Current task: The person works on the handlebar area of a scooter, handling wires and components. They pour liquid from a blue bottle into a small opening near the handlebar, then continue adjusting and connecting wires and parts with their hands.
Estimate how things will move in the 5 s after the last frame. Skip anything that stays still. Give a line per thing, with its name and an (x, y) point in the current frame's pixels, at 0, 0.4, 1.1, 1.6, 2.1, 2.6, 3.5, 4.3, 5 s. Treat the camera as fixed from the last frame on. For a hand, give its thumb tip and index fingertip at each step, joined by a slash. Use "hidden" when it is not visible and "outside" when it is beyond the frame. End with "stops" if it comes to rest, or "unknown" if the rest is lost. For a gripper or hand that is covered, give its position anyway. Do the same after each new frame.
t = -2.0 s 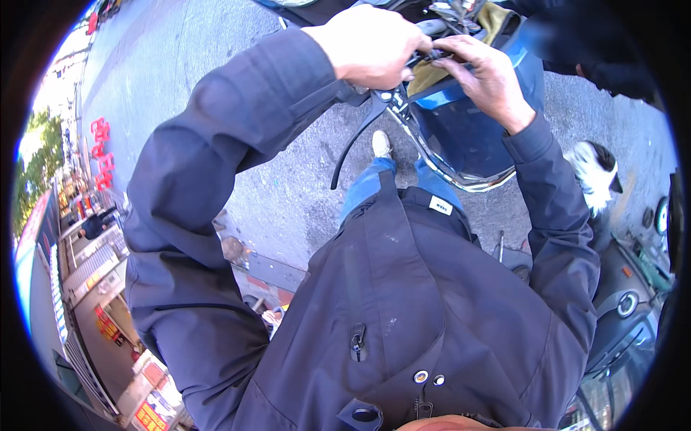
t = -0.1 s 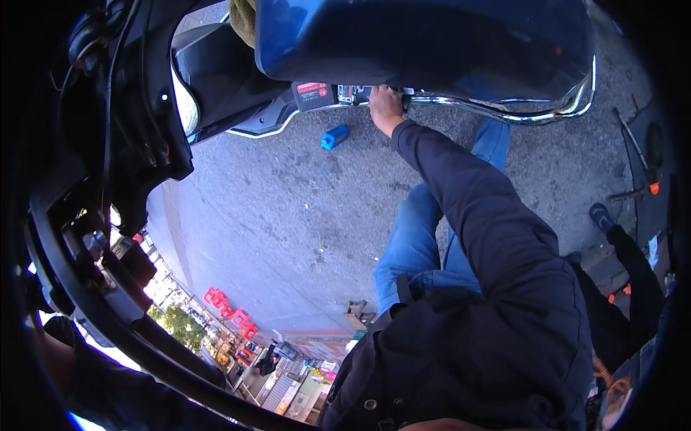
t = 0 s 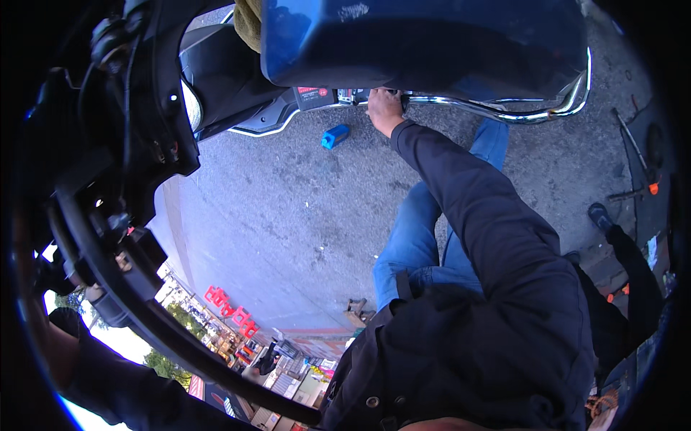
scooter handlebar with brake lever: (108, 246) (74, 163) (92, 145) (91, 144) (87, 138) (89, 142) (97, 157) (93, 158) (92, 156)
left hand: (58, 219)/(49, 120) (85, 183)/(83, 80) (109, 195)/(101, 97) (107, 202)/(97, 98) (100, 205)/(93, 106) (105, 204)/(99, 104) (110, 201)/(107, 100) (107, 201)/(101, 99) (107, 203)/(100, 94)
right hand: (372, 105)/(376, 89) (416, 224)/(422, 202) (212, 52)/(178, 54) (171, 41)/(148, 48) (159, 40)/(134, 50) (133, 39)/(109, 54) (136, 8)/(95, 69) outside/(99, 46) (130, 34)/(98, 63)

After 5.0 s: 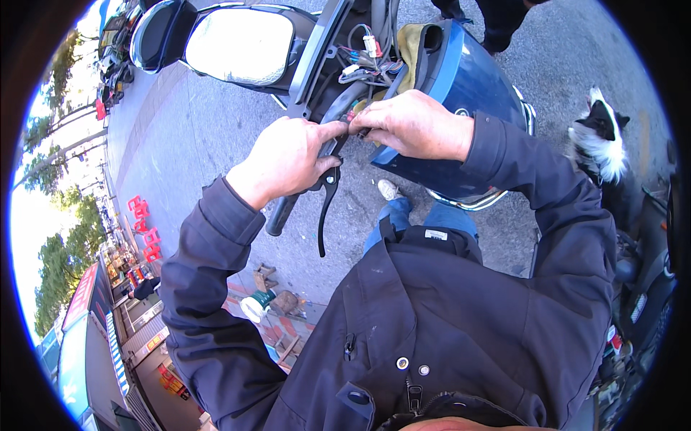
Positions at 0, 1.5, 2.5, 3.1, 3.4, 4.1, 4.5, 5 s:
black brake hose with metal end fitting: (394, 84) (366, 109) (378, 99) (367, 103) (369, 98) (375, 92) stops
left hand: (332, 163)/(344, 129) (292, 189)/(281, 162) (320, 224)/(323, 222) (354, 234)/(356, 233) stops
right hand: (371, 140)/(355, 127) (358, 133)/(357, 118) (366, 108)/(376, 104) (353, 108)/(372, 115) (354, 106)/(377, 107) (357, 104)/(376, 106) (353, 103)/(378, 106) (350, 104)/(371, 104)

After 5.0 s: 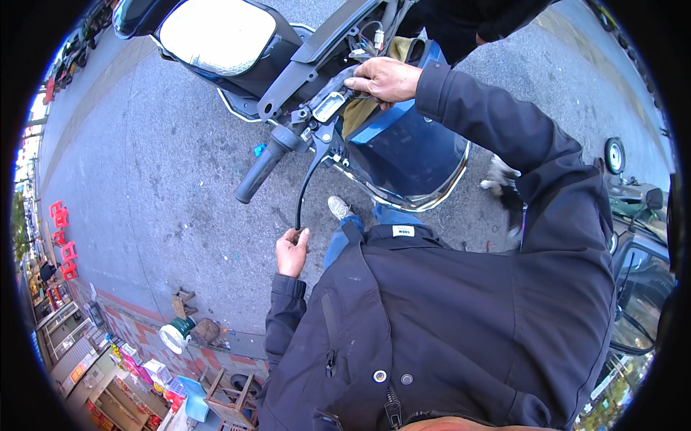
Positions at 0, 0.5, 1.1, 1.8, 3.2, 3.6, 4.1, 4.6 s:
silver offset ring wrench: hidden hidden hidden (321, 151) (289, 170) (361, 244) (430, 125) (407, 112)
scooter handlebar with brake lever: (325, 106) (329, 104) (336, 101) (337, 106) (332, 112) (332, 112) (329, 98) (328, 91)
black brake hose with metal end fitting: (364, 78) (369, 78) (381, 68) hidden hidden hidden (379, 74) (379, 74)
left hand: (307, 230)/(307, 233) (308, 233)/(308, 233) (313, 233)/(313, 234) (290, 212)/(290, 213) (246, 207)/(248, 208) (242, 175)/(243, 174) (327, 98)/(334, 76) (342, 108)/(350, 78)
right hand: (343, 83)/(354, 92) (352, 84)/(360, 89) (366, 77)/(380, 88) (395, 71)/(405, 89) (288, 176)/(293, 174) (356, 236)/(357, 236) (417, 118)/(413, 103) (386, 105)/(379, 92)

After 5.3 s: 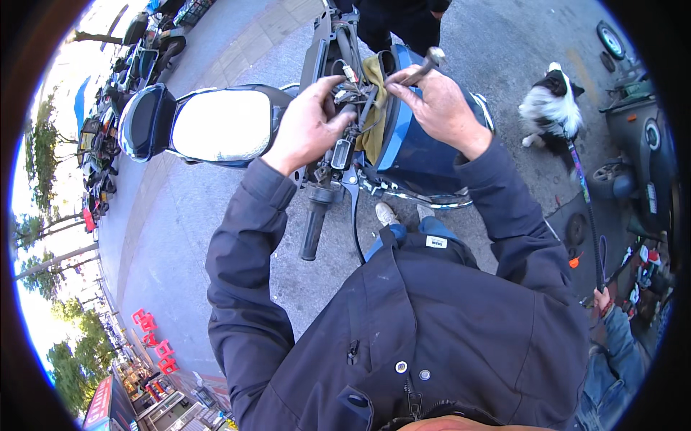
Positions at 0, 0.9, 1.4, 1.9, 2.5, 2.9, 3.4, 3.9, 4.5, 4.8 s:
silver offset ring wrench: (408, 80) (412, 114) (399, 125) (397, 126) (335, 87) (406, 123) (403, 125) (394, 93) (348, 89) (398, 102)
left hand: (349, 117)/(342, 82) (351, 127)/(353, 119) (344, 136)/(350, 122) (345, 135)/(351, 123) stops
right hand: (393, 87)/(393, 83) (407, 118)/(385, 110) (405, 117)/(384, 118) (405, 119)/(384, 120) (340, 101)/(343, 93) (406, 118)/(390, 118) (395, 120)/(382, 118) (379, 94)/(371, 99) (342, 104)/(347, 103) (383, 102)/(372, 105)

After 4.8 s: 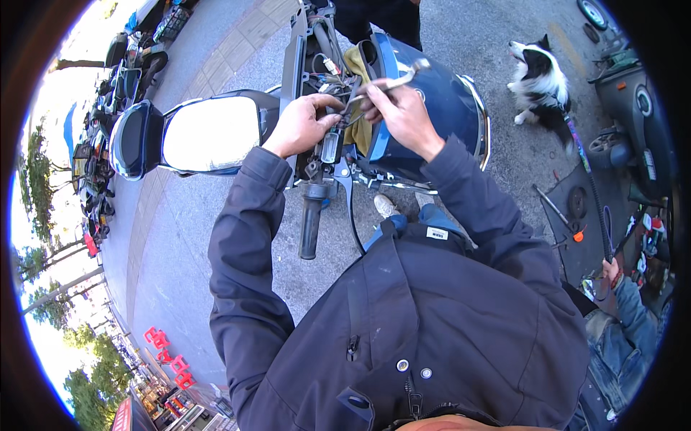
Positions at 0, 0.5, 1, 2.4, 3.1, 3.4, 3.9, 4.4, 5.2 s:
silver offset ring wrench: (385, 86) (358, 91) (394, 107) (369, 74) (359, 83) (374, 69) (379, 100) (392, 107) (390, 104)
right hand: (369, 88)/(359, 93) (353, 96)/(350, 96) (393, 102)/(374, 102) (354, 84)/(351, 87) (341, 101)/(339, 91) (358, 78)/(352, 83) (364, 99)/(355, 100) (390, 101)/(373, 101) (389, 99)/(371, 99)

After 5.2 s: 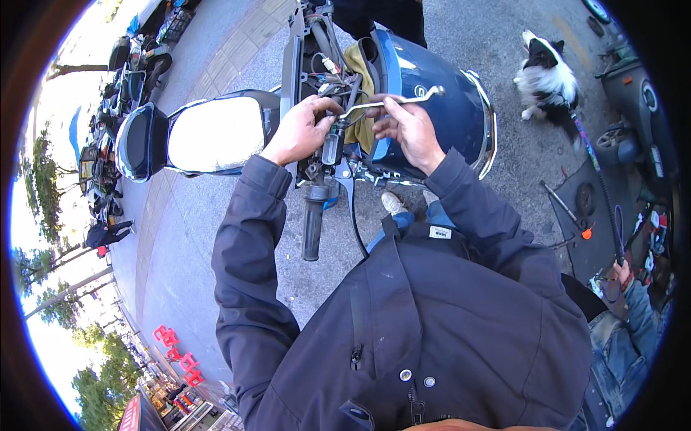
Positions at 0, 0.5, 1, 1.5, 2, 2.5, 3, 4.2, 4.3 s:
silver offset ring wrench: (391, 102) (320, 78) (387, 118) (381, 71) (385, 98) (392, 105) (390, 113) stops
right hand: (389, 98)/(371, 99) (323, 92)/(326, 92) (391, 111)/(372, 110) (363, 80)/(353, 85) (365, 101)/(356, 102) (391, 100)/(375, 100) (389, 108)/(374, 108) stops

